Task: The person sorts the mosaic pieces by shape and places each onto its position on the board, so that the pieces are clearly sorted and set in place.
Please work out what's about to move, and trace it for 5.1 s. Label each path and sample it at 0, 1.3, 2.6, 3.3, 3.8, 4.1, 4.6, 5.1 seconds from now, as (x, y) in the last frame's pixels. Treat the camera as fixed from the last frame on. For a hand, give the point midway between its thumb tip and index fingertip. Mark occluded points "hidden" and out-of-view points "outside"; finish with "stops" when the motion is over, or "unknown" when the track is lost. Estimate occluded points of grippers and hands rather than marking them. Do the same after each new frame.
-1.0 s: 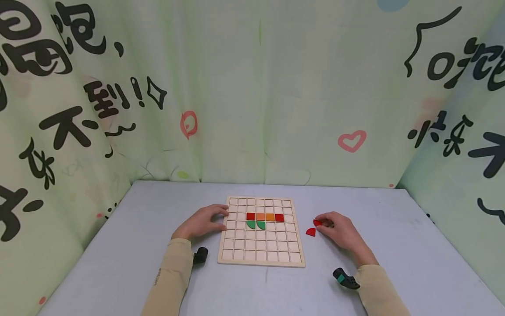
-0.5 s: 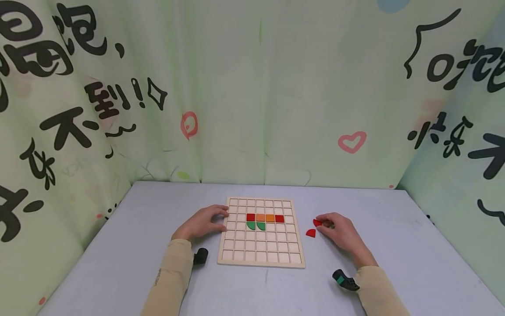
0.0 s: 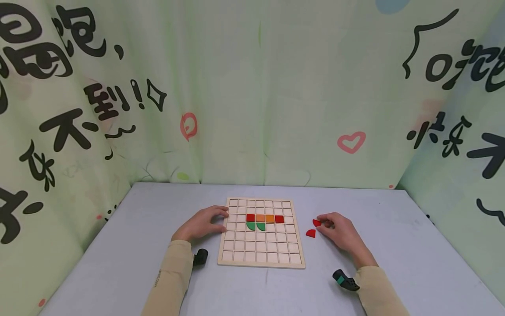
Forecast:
red quarter-circle mosaic piece: (316, 223) (297, 219) (278, 220) (271, 227) stops
right hand: (323, 222) (304, 218) (283, 218) (278, 226) stops

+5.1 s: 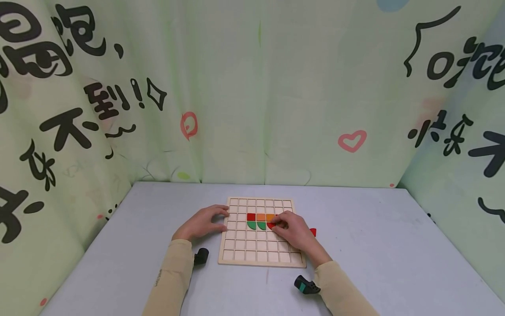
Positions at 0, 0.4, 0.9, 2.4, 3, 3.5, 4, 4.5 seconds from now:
right hand: (278, 224) (279, 224) (284, 222) (324, 226) (316, 228) (318, 225) (318, 230) (320, 229)

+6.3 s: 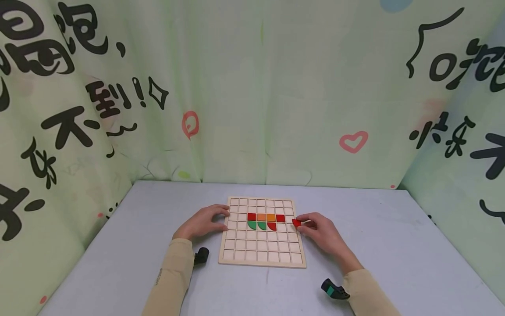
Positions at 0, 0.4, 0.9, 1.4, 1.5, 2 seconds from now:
red quarter-circle mosaic piece: (297, 223) (288, 222) (283, 227) (282, 226) (282, 226) hidden
right hand: (304, 221) (295, 220) (289, 226) stops

